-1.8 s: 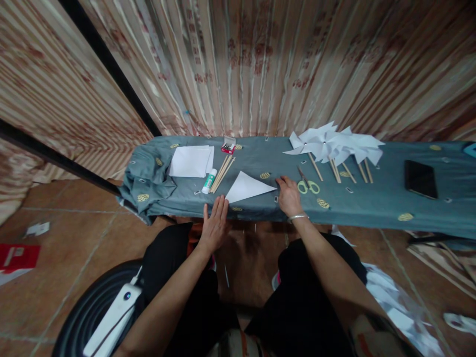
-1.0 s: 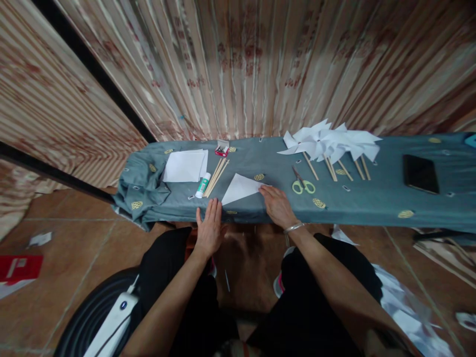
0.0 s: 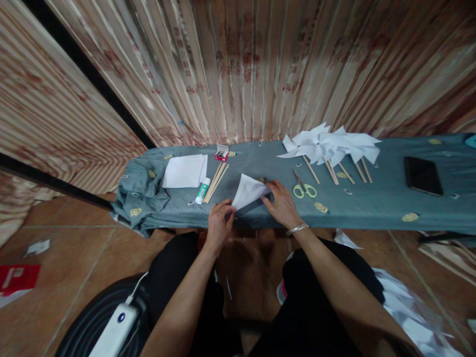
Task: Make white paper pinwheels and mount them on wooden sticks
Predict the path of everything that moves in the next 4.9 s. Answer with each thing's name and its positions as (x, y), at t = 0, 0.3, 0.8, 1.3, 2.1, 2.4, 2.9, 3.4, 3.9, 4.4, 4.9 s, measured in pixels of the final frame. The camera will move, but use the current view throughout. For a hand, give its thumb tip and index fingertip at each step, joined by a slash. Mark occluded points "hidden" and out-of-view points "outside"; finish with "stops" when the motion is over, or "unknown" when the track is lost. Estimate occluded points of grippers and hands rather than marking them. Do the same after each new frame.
creased white paper square: (248, 190) (258, 203) (253, 188) (258, 186) (248, 169) (248, 171) (249, 172) (245, 166) (230, 157) (236, 160) (242, 163)
green-handled scissors: (301, 185) (301, 185) (301, 185) (301, 185) (301, 186) (300, 185) (283, 193) (288, 177) (281, 184) (272, 199) (272, 202)
left hand: (231, 212)/(236, 211) (231, 210)/(237, 209) (238, 203)/(234, 198) (249, 190)/(244, 195) (240, 180)/(237, 179) (236, 180)/(235, 181) (237, 181)/(235, 185) (233, 177)/(233, 175) (223, 170)/(221, 169) (227, 173)/(224, 170) (231, 176)/(228, 174)
right hand: (264, 197)/(266, 184) (273, 185)/(274, 181) (266, 193)/(274, 174) (272, 186)/(282, 166) (303, 188)/(306, 184) (301, 192)/(304, 189) (286, 197)/(287, 191) (289, 184)/(289, 180) (285, 185)/(278, 185) (272, 206)/(261, 199) (271, 209)/(260, 202)

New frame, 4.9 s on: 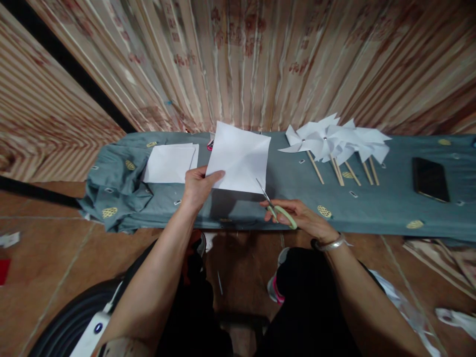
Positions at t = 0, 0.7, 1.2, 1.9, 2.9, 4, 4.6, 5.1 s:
creased white paper square: (239, 159) (240, 161) (240, 161) (239, 161) (241, 162) (244, 165) (245, 166) (248, 168)
left hand: (225, 175)/(223, 172) (225, 175)/(222, 175) (225, 176)/(222, 175) (225, 176)/(223, 175) (227, 178)/(223, 178) (231, 180)/(226, 182) (232, 182)/(229, 182) (236, 183)/(231, 182)

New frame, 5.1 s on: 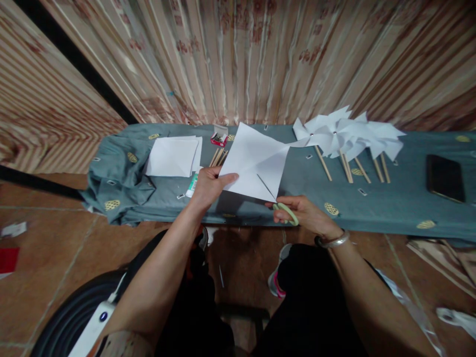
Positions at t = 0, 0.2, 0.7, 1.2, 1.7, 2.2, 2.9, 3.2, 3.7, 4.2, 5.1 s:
creased white paper square: (254, 162) (255, 162) (256, 163) (256, 163) (249, 158) (256, 176) (272, 169) (277, 154) (260, 156) (237, 145) (241, 147)
green-handled scissors: (277, 202) (278, 202) (278, 203) (278, 203) (278, 206) (321, 175) (309, 170) (310, 163) (291, 166) (280, 187) (263, 207)
left hand: (241, 178)/(236, 176) (241, 178)/(236, 177) (241, 179)/(237, 178) (241, 179)/(238, 180) (235, 174)/(231, 173) (240, 182)/(237, 183) (251, 173)/(241, 159) (274, 191)/(265, 177) (264, 177)/(259, 163) (246, 164)/(232, 149) (248, 166)/(234, 153)
right hand: (272, 216)/(265, 210) (272, 215)/(266, 211) (272, 215)/(267, 213) (271, 217)/(276, 219) (275, 220)/(267, 213) (301, 185)/(307, 170) (296, 176)/(301, 165) (294, 167)/(297, 161) (277, 170)/(279, 166) (270, 192)/(264, 186) (256, 216)/(248, 212)

